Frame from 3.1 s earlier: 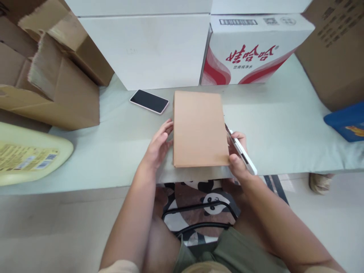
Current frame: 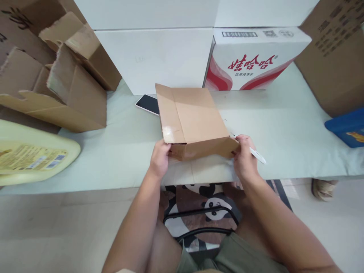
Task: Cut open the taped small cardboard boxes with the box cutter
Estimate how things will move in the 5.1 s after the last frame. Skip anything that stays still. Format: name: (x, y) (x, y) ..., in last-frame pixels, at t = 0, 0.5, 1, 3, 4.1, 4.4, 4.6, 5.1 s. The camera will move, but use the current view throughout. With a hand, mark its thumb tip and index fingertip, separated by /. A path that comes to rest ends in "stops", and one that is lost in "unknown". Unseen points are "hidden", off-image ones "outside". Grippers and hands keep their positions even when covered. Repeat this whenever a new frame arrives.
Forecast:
small brown cardboard box: (195, 123) (194, 140) (194, 150) (300, 70) stops
small brown cardboard box with torn tape: (65, 95) (65, 95) (65, 95) (65, 95) (77, 96) (131, 117) (177, 151) (197, 148)
white box cutter: (251, 151) (256, 151) (255, 151) hidden (71, 98) (153, 124) (233, 176) (245, 163)
right hand: (241, 136)/(236, 141) (240, 140)/(246, 144) (240, 139)/(244, 142) unknown

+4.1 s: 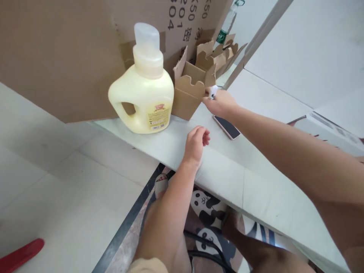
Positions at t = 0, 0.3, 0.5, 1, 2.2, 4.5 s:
small brown cardboard box with torn tape: (192, 87) (225, 124) (258, 171) (265, 176) (259, 186) (271, 175)
white box cutter: (213, 93) (275, 146) (347, 218) (318, 213) (309, 208) (327, 219)
left hand: (204, 129)/(207, 135) (188, 131)/(191, 140) (208, 128)/(211, 127) (237, 134)/(233, 133) (250, 150)/(259, 151) (246, 142)/(244, 147)
right hand: (205, 99)/(203, 100) (255, 141)/(248, 135) (307, 193)/(289, 179) (290, 191)/(312, 187) (288, 195)/(281, 195) (300, 204)/(284, 194)

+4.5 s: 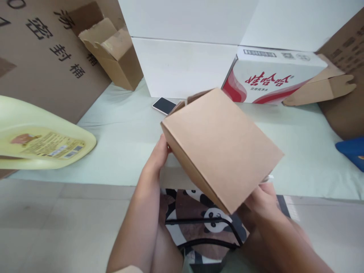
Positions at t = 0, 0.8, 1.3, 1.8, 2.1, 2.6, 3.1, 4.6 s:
small brown cardboard box with torn tape: (219, 148) (210, 157) (207, 158) (202, 168) (199, 171) (202, 173) (204, 173) (207, 173)
white box cutter: (267, 179) (245, 164) (241, 166) (236, 171) (259, 176) (278, 177) (254, 177) (249, 188)
left hand: (172, 128)/(179, 132) (187, 151)/(189, 149) (195, 140)/(195, 124) unknown
right hand: (239, 173)/(231, 166) (233, 161)/(227, 155) (225, 170)/(228, 162) (222, 176)/(219, 163) (236, 166)/(227, 164) (327, 177)/(271, 176) (237, 171)/(235, 168) (233, 182)/(230, 177)

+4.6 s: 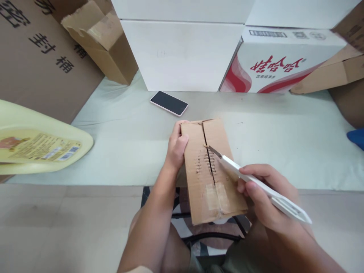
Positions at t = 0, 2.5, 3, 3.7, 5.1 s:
small brown cardboard box with torn tape: (212, 171) (199, 173) (221, 152) (247, 147) (241, 129)
white box cutter: (262, 187) (241, 154) (271, 147) (314, 147) (271, 161)
left hand: (188, 134)/(189, 127) (176, 132)/(185, 130) (197, 132)/(200, 126) (221, 176)/(223, 142) (222, 157)/(205, 127)
right hand: (243, 180)/(239, 176) (222, 167)/(231, 151) (254, 148)/(267, 142) (289, 151)/(312, 141) (242, 168)/(272, 160)

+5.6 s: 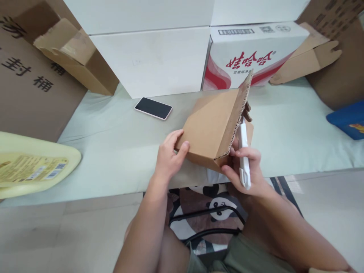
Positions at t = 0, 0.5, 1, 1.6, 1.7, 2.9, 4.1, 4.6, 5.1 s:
small brown cardboard box with torn tape: (216, 127) (217, 127) (217, 128) (218, 126) (218, 126) (220, 126) (184, 115) (188, 119) (178, 112)
white box cutter: (244, 154) (244, 154) (244, 154) (241, 154) (242, 155) (240, 156) (242, 143) (232, 149) (246, 167)
left hand: (189, 140)/(186, 132) (196, 146)/(187, 130) (194, 145)/(187, 130) (203, 152)/(192, 132) (203, 151)/(193, 132) (209, 154)/(202, 135) (156, 127)/(165, 128) (162, 128)/(162, 125) (155, 131)/(151, 130)
right hand: (216, 173)/(238, 159) (218, 170)/(238, 158) (217, 171)/(234, 159) (219, 169)/(229, 158) (219, 168)/(229, 158) (215, 171)/(227, 161) (223, 152)/(232, 140) (217, 158)/(222, 148) (235, 165)/(227, 160)

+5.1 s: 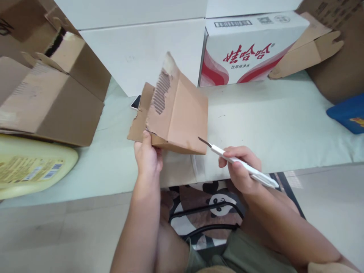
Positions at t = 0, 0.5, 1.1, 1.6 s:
small brown cardboard box with torn tape: (173, 110) (151, 93) (161, 99) (166, 101)
white box cutter: (242, 165) (251, 150) (252, 159) (246, 160)
left hand: (150, 130)/(146, 129) (150, 138)/(150, 124) (151, 133)/(155, 121) (154, 131)/(160, 118)
right hand: (231, 162)/(222, 157) (247, 144)/(243, 138) (241, 155)/(239, 146) (233, 162)/(231, 151)

